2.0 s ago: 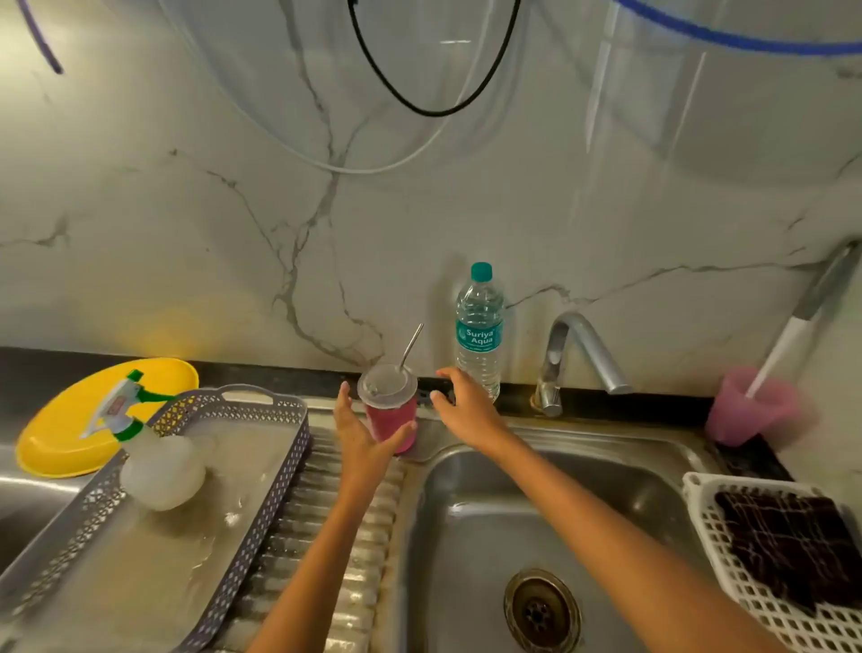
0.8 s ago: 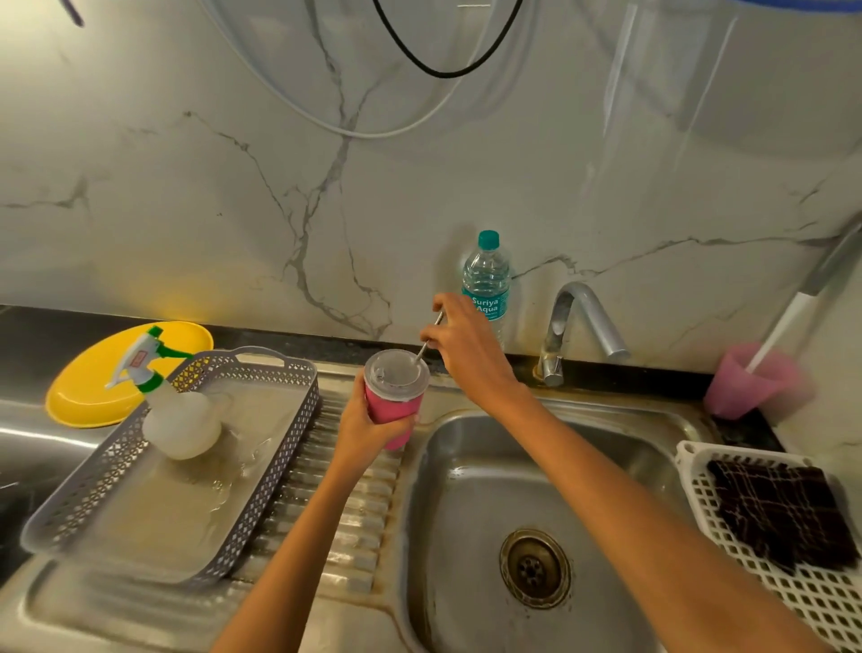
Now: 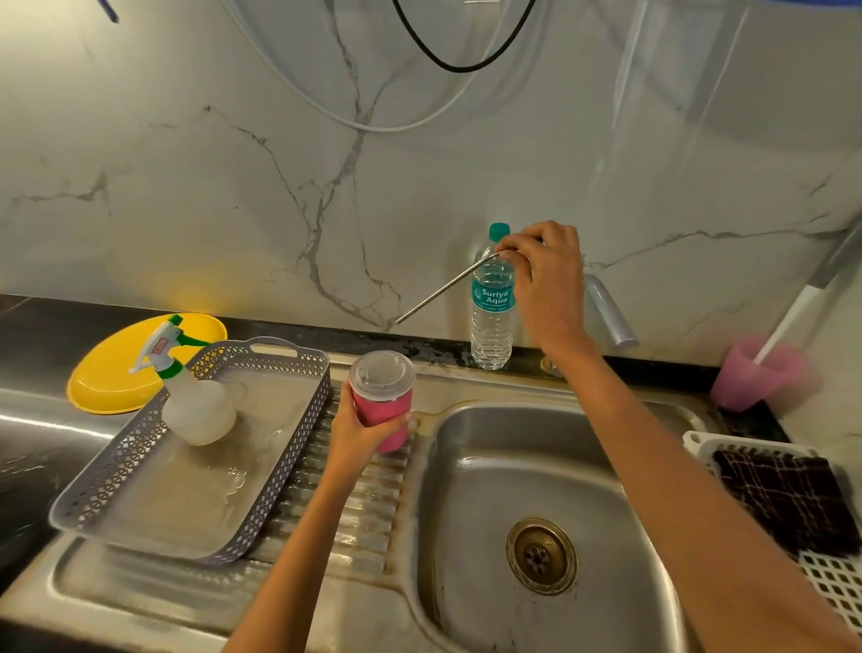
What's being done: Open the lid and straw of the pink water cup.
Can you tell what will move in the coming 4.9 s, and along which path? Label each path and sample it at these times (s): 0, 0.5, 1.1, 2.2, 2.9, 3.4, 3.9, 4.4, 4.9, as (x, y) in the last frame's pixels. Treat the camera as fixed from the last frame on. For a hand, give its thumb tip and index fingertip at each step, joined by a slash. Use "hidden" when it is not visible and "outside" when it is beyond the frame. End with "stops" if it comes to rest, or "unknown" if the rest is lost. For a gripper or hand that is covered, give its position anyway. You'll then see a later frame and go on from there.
pink steel tumbler: (384, 408) (390, 409) (394, 402) (432, 456) (439, 458) (433, 440) (431, 454) (375, 426) (377, 423)
clear round lid: (381, 374) (387, 376) (390, 370) (436, 407) (443, 398) (428, 386) (441, 367) (421, 391) (414, 398)
bent metal straw: (451, 283) (439, 374) (433, 386) (420, 385) stops
left hand: (412, 424)/(366, 373) (424, 423)/(377, 372) (425, 415)/(380, 364) (462, 468)/(426, 401) (452, 472)/(440, 409) (464, 449)/(432, 389) (453, 472)/(428, 406) (404, 448)/(367, 390) (402, 446)/(369, 389)
right hand: (507, 248)/(503, 244) (468, 374)/(464, 371) (452, 390)/(455, 392) (413, 434)/(429, 379) (429, 429)/(418, 372) (404, 406)/(420, 355) (426, 389)/(413, 350) (404, 414)/(420, 377) (380, 427)/(391, 386)

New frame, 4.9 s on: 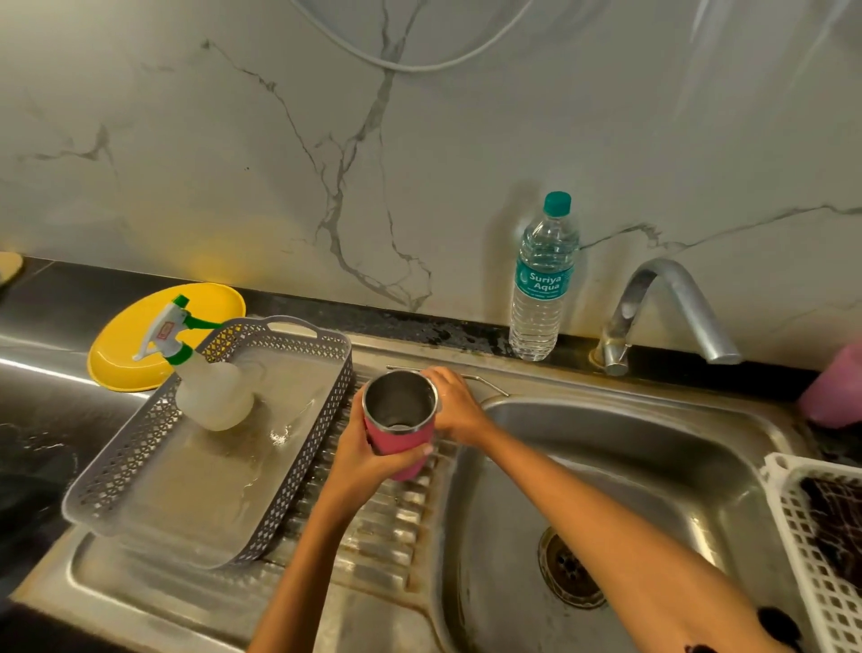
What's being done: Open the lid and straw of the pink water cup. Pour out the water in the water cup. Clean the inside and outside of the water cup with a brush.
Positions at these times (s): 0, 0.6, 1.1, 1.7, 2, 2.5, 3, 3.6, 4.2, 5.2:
pink steel tumbler: (401, 427) (512, 458) (631, 495) (651, 505) (670, 504) (684, 497) (669, 505) (691, 439) (701, 419) (609, 483)
left hand: (430, 457)/(394, 387) (543, 500)/(504, 412) (622, 559)/(586, 449) (561, 483)/(544, 445) (560, 488)/(552, 465) (554, 502)/(574, 463) (701, 562)/(659, 449) (734, 476)/(694, 390) (729, 450)/(704, 374) (642, 529)/(610, 431)
right hand: (406, 423)/(418, 375) (504, 528)/(525, 428) (611, 553)/(645, 461) (649, 543)/(630, 455) (669, 555)/(641, 463) (676, 535)/(658, 448) (647, 553)/(673, 462) (794, 416)/(759, 383) outside outside

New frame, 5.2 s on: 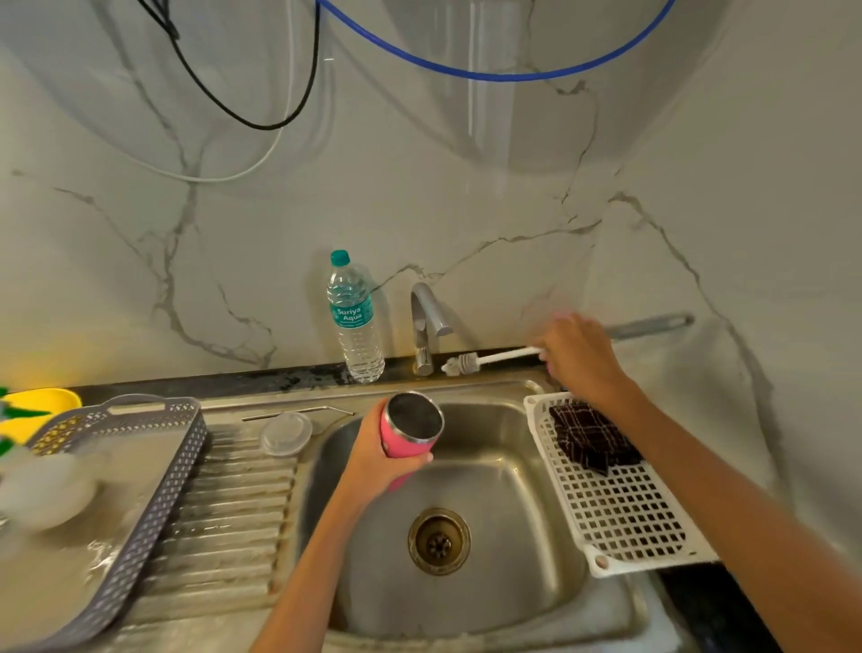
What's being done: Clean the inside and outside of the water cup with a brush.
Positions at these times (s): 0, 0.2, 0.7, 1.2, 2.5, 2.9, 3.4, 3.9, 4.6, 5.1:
pink steel tumbler: (407, 439) (390, 454) (391, 453) (388, 441) (391, 437) (390, 437) (390, 422) (386, 415) (389, 412) (391, 420)
grey and white bottle brush: (568, 346) (531, 393) (507, 418) (500, 436) (499, 418) (498, 420) (506, 420) (510, 434) (507, 410) (498, 438)
left hand: (432, 462)/(402, 403) (415, 480)/(385, 420) (411, 489)/(399, 418) (405, 477)/(398, 407) (403, 473)/(402, 404) (408, 474)/(410, 405) (408, 458)/(408, 389) (405, 452)/(407, 383) (410, 446)/(409, 375) (407, 458)/(408, 386)
right hand: (546, 351)/(536, 349) (508, 394)/(495, 389) (456, 431)/(473, 427) (449, 442)/(477, 449) (451, 416)/(478, 430) (451, 419)/(479, 433) (457, 413)/(481, 429) (452, 428)/(476, 441) (452, 401)/(482, 417) (442, 429)/(469, 444)

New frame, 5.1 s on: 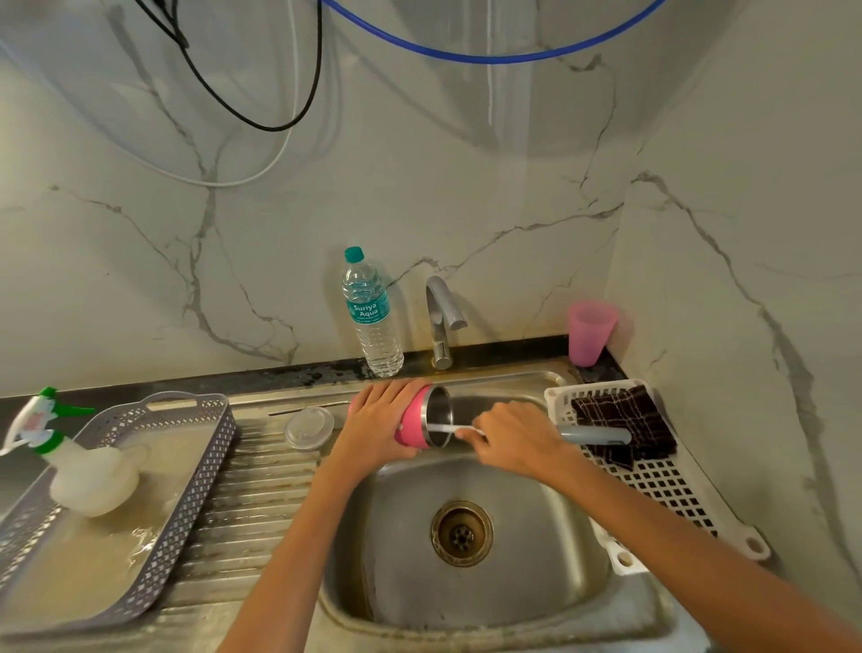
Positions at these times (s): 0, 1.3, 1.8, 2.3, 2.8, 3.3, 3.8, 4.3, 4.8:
pink steel tumbler: (407, 415) (390, 422) (381, 420) (394, 428) (396, 414) (397, 421) (400, 413) (403, 421) (403, 408)
grey and white bottle brush: (512, 432) (524, 447) (525, 428) (533, 420) (524, 442) (512, 429) (523, 410) (517, 419) (510, 426)
left hand: (424, 452)/(423, 381) (406, 459)/(408, 390) (398, 457)/(400, 387) (413, 464)/(416, 396) (416, 452)/(418, 381) (416, 456)/(417, 387) (419, 450)/(417, 381) (419, 457)/(422, 386) (418, 443)/(421, 371)
right hand: (458, 423)/(485, 437) (462, 437)/(489, 448) (464, 421)/(492, 437) (477, 412)/(513, 431) (468, 432)/(496, 450) (457, 424)/(482, 437) (468, 403)/(493, 420) (462, 408)/(489, 427) (455, 414)/(481, 432)

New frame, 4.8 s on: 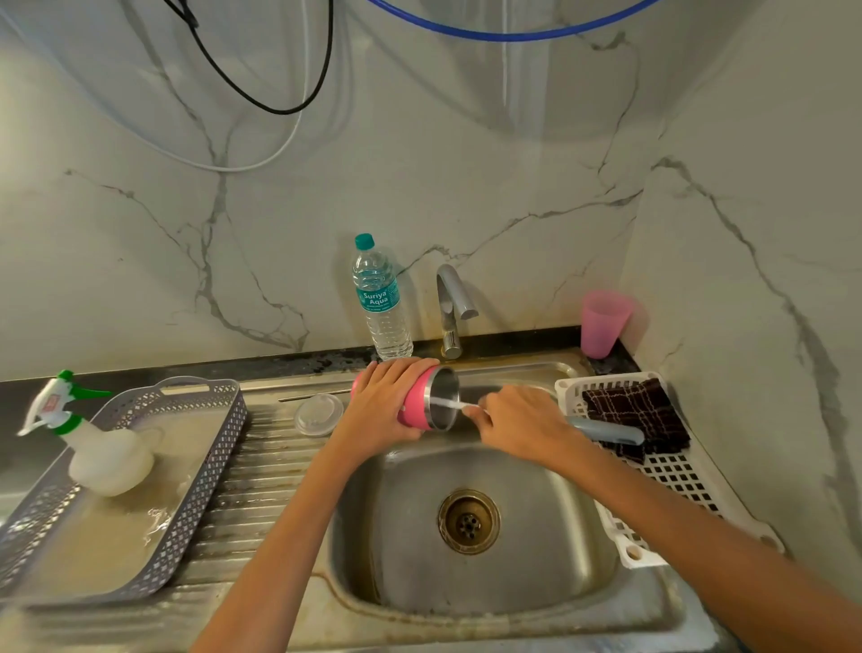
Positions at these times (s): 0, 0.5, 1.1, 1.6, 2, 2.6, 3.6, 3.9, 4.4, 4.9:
pink steel tumbler: (412, 397) (415, 397) (408, 401) (405, 407) (401, 408) (390, 385) (399, 399) (389, 394) (392, 399) (408, 406)
grey and white bottle brush: (520, 417) (523, 431) (522, 410) (533, 399) (538, 407) (533, 421) (539, 403) (527, 427) (527, 396) (520, 415)
left hand: (426, 432)/(431, 360) (431, 432)/(437, 361) (425, 436)/(432, 368) (422, 441)/(429, 374) (418, 444)/(421, 376) (406, 423)/(413, 356) (415, 438)/(417, 370) (406, 431)/(409, 364) (410, 435)/(412, 366) (425, 446)/(422, 374)
right hand: (464, 404)/(490, 422) (467, 416)/(490, 431) (468, 401)/(496, 420) (479, 392)/(508, 411) (480, 399)/(510, 420) (478, 407)/(503, 428) (478, 395)/(507, 413) (469, 414)/(494, 430) (467, 389)/(498, 408) (465, 403)/(492, 423)

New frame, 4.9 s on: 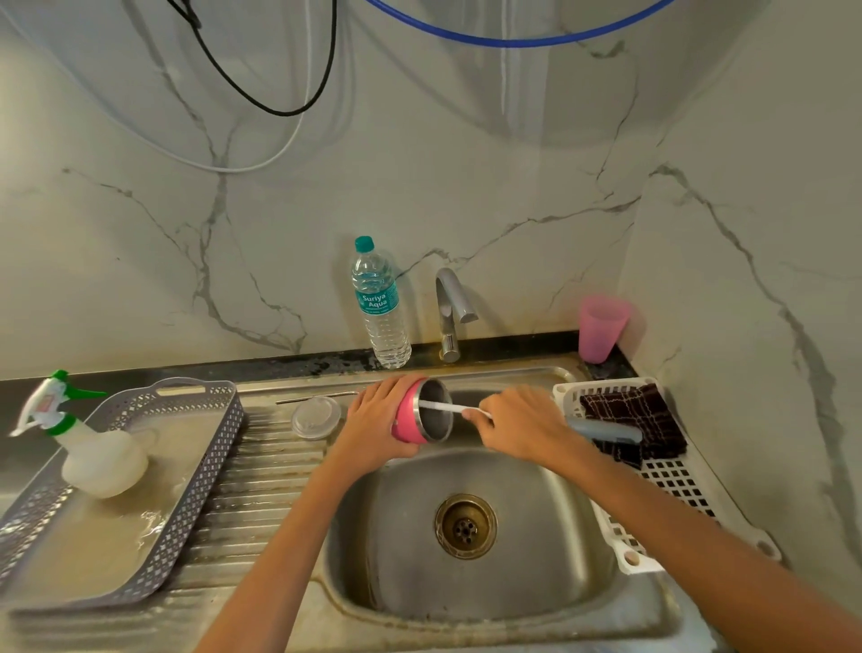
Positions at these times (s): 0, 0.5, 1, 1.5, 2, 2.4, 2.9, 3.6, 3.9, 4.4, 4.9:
pink steel tumbler: (407, 409) (406, 406) (402, 406) (406, 402) (402, 407) (405, 402) (393, 398) (403, 409) (407, 409) (385, 412) (398, 412)
grey and white bottle brush: (519, 419) (519, 423) (517, 427) (513, 430) (516, 428) (519, 440) (536, 438) (523, 439) (518, 429) (534, 400) (520, 404)
left hand: (423, 449)/(421, 377) (424, 440)/(427, 371) (416, 440)/(422, 371) (420, 439)/(426, 369) (415, 444)/(421, 375) (418, 438)/(429, 369) (404, 436)/(423, 370) (415, 444)/(421, 375) (422, 447)/(424, 376) (403, 447)/(402, 377) (409, 449)/(411, 377)
right hand: (464, 406)/(491, 427) (464, 410)/(488, 427) (463, 415)/(487, 431) (454, 418)/(482, 432) (452, 414)/(480, 429) (454, 417)/(479, 435) (474, 421)/(494, 436) (454, 425)/(484, 442) (446, 419)/(480, 438) (464, 395)/(506, 417) (451, 394)/(490, 415)

